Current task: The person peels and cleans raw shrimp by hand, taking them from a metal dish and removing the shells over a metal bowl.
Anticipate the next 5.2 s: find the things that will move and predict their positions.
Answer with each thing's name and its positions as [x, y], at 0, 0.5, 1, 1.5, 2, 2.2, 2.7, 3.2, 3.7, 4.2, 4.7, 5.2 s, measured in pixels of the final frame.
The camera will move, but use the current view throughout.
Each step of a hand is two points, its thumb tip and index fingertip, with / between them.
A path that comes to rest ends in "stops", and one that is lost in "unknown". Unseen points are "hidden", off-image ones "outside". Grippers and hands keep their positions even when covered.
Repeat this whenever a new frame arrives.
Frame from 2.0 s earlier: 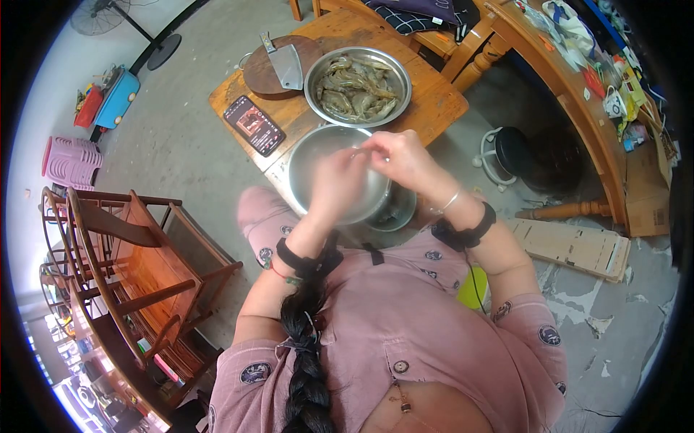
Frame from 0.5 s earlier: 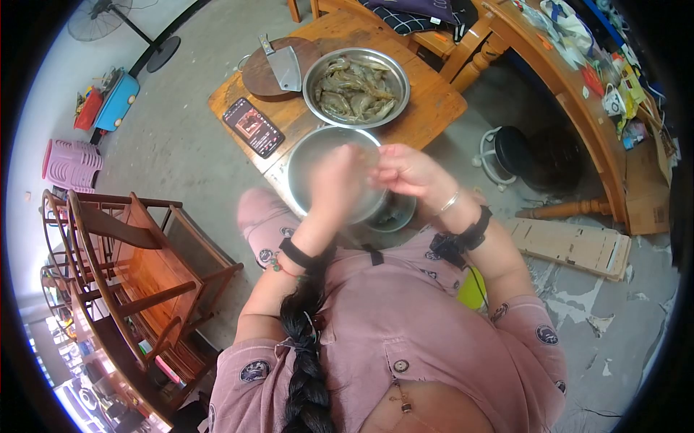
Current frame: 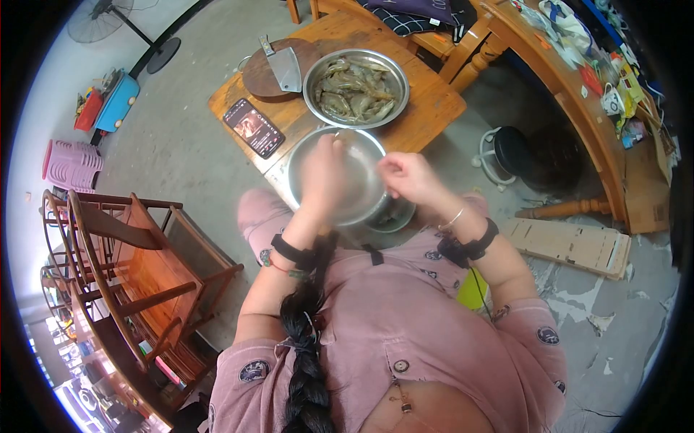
raw shrimp: [342, 136] [343, 140] [348, 142] [356, 159] [363, 159] [360, 157] [357, 162] [360, 163] [362, 168] [361, 163] stops
left hand: [337, 141]/[335, 143] [336, 146]/[341, 155] [336, 147]/[345, 155] [353, 154]/[358, 167] [356, 160]/[362, 169] [355, 161]/[357, 173] [359, 168]/[362, 178] [362, 167]/[360, 178] [362, 168]/[361, 179] [359, 160]/[361, 173] stops
right hand: [374, 176]/[376, 177] [419, 187]/[416, 183] [409, 188]/[410, 184] [394, 168]/[390, 156] [372, 155]/[364, 147] [373, 159]/[365, 148] [369, 170]/[358, 152] [375, 174]/[366, 163] [373, 172]/[366, 170] [367, 166]/[363, 163] [372, 163]/[363, 161] [368, 156]/[365, 156]

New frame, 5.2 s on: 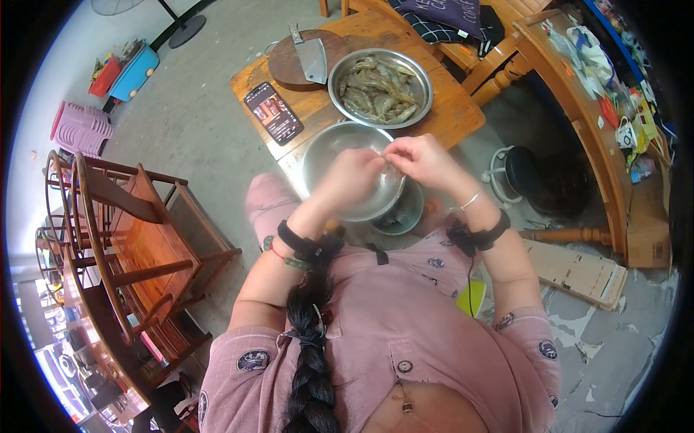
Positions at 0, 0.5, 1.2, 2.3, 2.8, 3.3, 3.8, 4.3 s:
raw shrimp: [385, 160] [403, 164] [377, 131] [369, 137] [371, 136] [372, 135] [393, 133] [397, 138]
left hand: [382, 156]/[381, 168] [386, 164]/[386, 158] [368, 138]/[367, 136] [360, 138]/[365, 148] [360, 137]/[365, 147] [361, 139]/[366, 148] [380, 151]/[384, 160] [388, 149]/[389, 164]
right hand: [389, 155]/[387, 155] [397, 153]/[389, 156] [388, 159]/[385, 163] [415, 190]/[421, 192] [414, 189]/[418, 188] [408, 179]/[405, 178] [389, 141]/[376, 136] [392, 146]/[380, 141]

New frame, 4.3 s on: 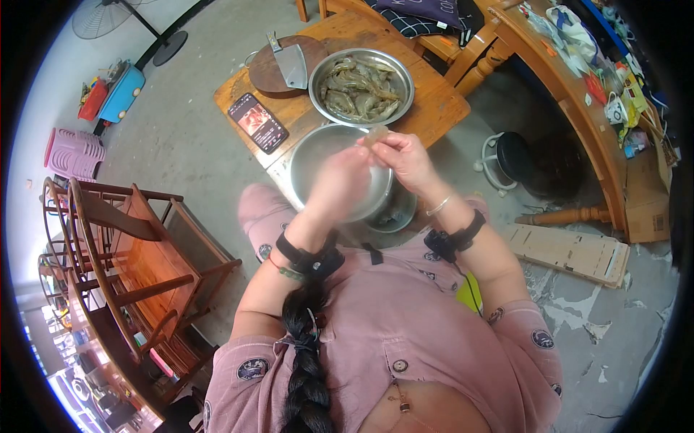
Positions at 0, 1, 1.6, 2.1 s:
raw shrimp: [376, 135] [385, 139] [377, 196] [360, 156]
left hand: [368, 148]/[371, 163] [374, 147]/[387, 161] [372, 175]/[364, 192] [352, 149]/[348, 151]
right hand: [373, 145]/[360, 140] [386, 145]/[372, 144] [396, 184]/[380, 174] [388, 160]/[384, 154]

